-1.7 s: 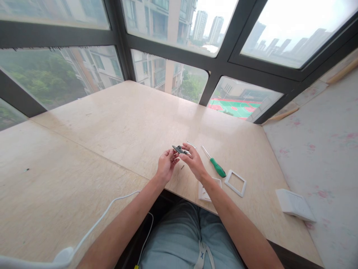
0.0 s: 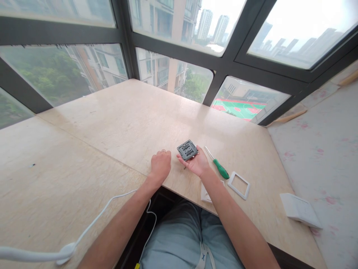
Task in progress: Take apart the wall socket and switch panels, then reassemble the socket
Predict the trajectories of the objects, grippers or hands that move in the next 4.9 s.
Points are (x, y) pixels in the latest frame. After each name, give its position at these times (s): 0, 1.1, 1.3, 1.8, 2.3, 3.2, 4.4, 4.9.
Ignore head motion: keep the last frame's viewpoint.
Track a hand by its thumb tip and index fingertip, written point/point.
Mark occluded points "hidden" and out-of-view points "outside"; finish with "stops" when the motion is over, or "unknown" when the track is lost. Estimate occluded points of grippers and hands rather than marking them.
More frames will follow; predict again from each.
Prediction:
dark gray socket module: (187, 150) (171, 140) stops
open white mounting box: (207, 194) (207, 194) (207, 194) (214, 190) (188, 168) (161, 157) stops
white square cover frame: (239, 185) (239, 185) (239, 185) (238, 184) (241, 184) (197, 159) (180, 156) (180, 156)
white wall socket with box: (300, 210) (300, 210) (300, 210) (300, 210) (300, 210) (300, 210) (300, 210) (291, 202)
left hand: (169, 160)/(171, 160) (181, 168)/(177, 164) (191, 175)/(188, 171) (211, 205)/(211, 176) (190, 174)/(181, 160) (167, 163)/(157, 154) (167, 170)/(156, 161) (232, 189)/(226, 178)
right hand: (196, 145)/(185, 147) (192, 155)/(189, 155) (219, 168)/(218, 169) (246, 189)/(250, 181) (240, 189)/(249, 178) (193, 164)/(197, 156) (287, 208)/(286, 200) (281, 203)/(300, 197)

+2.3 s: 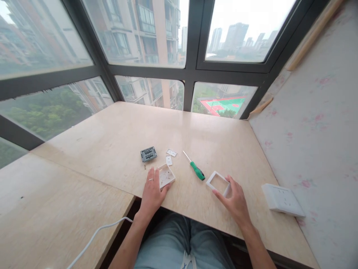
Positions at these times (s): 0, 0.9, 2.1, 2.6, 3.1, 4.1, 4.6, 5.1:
open white mounting box: (165, 176) (137, 171) stops
white square cover frame: (219, 184) (173, 166) (158, 166) stops
white wall socket with box: (282, 200) (282, 200) (282, 200) (273, 195) (262, 192) (208, 183) (190, 177) (181, 180)
left hand: (167, 183)/(157, 169) (143, 176)/(132, 169) (139, 182)/(130, 176) (200, 191)/(195, 180) (228, 200)/(227, 186) (215, 194)/(202, 173) (195, 188)/(184, 170) (178, 177)/(177, 171)
right hand: (215, 190)/(227, 176) (169, 171)/(172, 163) (259, 202)/(259, 193) (263, 197)/(280, 187) (257, 203)/(262, 179) (212, 185)/(205, 174) (192, 181)/(193, 168) (180, 189)/(185, 172)

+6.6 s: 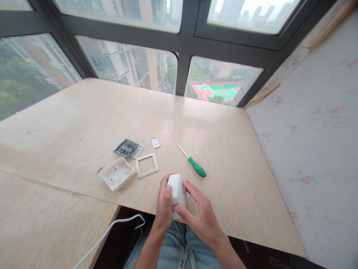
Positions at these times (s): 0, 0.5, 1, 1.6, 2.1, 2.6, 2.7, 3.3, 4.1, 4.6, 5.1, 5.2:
white wall socket with box: (177, 192) (179, 193) (180, 192) (176, 192) (176, 191) (180, 193) (181, 193) (187, 192) (174, 187) (161, 189) (161, 186) (159, 186)
white square cover frame: hidden hidden hidden hidden hidden hidden hidden hidden (194, 183) (181, 158) (152, 131) (146, 128)
left hand: (170, 183)/(174, 177) (165, 185)/(169, 171) (165, 188)/(181, 180) (168, 187)/(173, 175) (161, 184)/(176, 178) (172, 188)/(176, 175) (173, 187)/(176, 175) (185, 187)/(183, 174) (159, 175)/(174, 175) (143, 181)/(163, 173) (145, 176)/(166, 172) (144, 176)/(164, 171)
right hand: (178, 207)/(182, 183) (179, 201)/(187, 180) (182, 199)/(189, 180) (180, 211)/(187, 184) (176, 212)/(187, 180) (181, 215)/(181, 181) (183, 215)/(181, 183) (189, 216)/(183, 186) (195, 195)/(194, 178) (183, 162)/(184, 157) (150, 137)/(153, 138) (146, 138)/(149, 138)

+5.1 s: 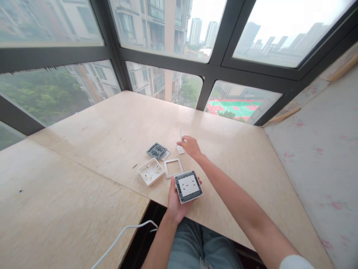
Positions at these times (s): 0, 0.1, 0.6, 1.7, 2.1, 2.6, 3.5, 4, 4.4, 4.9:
green-handled screwdriver: hidden hidden hidden (220, 171) (246, 178) (283, 201) (261, 208) (261, 210) (259, 202) (254, 203)
white wall socket with box: (189, 187) (187, 186) (187, 186) (198, 186) (200, 183) (208, 188) stops
white square cover frame: (181, 137) (176, 135) (164, 135) stops
left hand: (175, 176)/(193, 175) (173, 176)/(192, 174) (173, 176)/(191, 174) (187, 182)/(192, 171) (185, 177)/(192, 170) (205, 184)/(200, 173) (205, 186)/(201, 174) (207, 188)/(201, 175) (207, 187)/(200, 174) (207, 188)/(198, 175)
right hand: (178, 143)/(181, 144) (174, 144)/(176, 143) (172, 141)/(171, 139) (221, 181)/(219, 175) (252, 181)/(248, 178) (300, 206)/(287, 197) (270, 204)/(262, 207) (277, 197)/(271, 204) (283, 195)/(259, 192) (262, 196)/(259, 198)

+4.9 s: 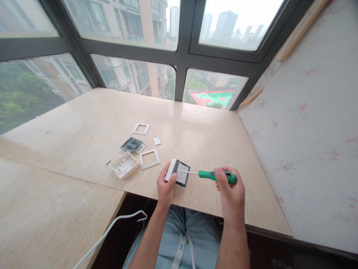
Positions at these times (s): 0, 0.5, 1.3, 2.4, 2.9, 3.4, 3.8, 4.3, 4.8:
green-handled screwdriver: (208, 175) (205, 180) (207, 181) (208, 179) (207, 182) (204, 179) (205, 181) (205, 178) (206, 182)
left hand: (177, 172)/(171, 162) (176, 172)/(171, 162) (177, 175)/(170, 164) (176, 175)/(169, 164) (174, 174)/(167, 163) (173, 173)/(165, 164) stops
right hand: (217, 169)/(218, 172) (208, 187)/(211, 171) (216, 183)/(220, 176) (220, 182)/(221, 171) (225, 175)/(218, 174) (212, 183)/(222, 164) (212, 185)/(218, 167) (216, 179)/(216, 172) (218, 179)/(217, 175)

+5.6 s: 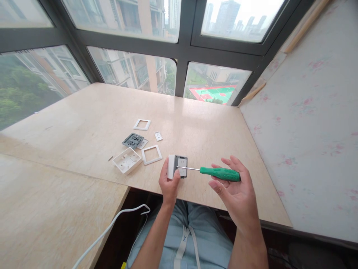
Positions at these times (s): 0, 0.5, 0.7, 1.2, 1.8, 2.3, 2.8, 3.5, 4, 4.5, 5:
green-handled screwdriver: (210, 172) (207, 176) (207, 177) (206, 177) (207, 173) (223, 173) (215, 171) (215, 171) (213, 175) (210, 178) (210, 177)
left hand: (176, 169)/(167, 159) (175, 169)/(166, 159) (174, 168)/(165, 159) (174, 168)/(165, 158) (174, 168)/(165, 159) (173, 167)/(165, 158) (173, 168)/(167, 158) (174, 167)/(167, 158) (177, 168)/(172, 159) (172, 164)/(166, 158) (171, 163)/(167, 158)
right hand: (215, 178)/(229, 158) (214, 180)/(224, 159) (221, 171)/(222, 167) (217, 171)/(217, 168) (219, 170)/(220, 168) (235, 171)/(238, 170) (224, 169)/(226, 168) (223, 168)/(226, 172) (219, 169)/(223, 178) (216, 180)/(217, 177) (219, 165)/(216, 172)

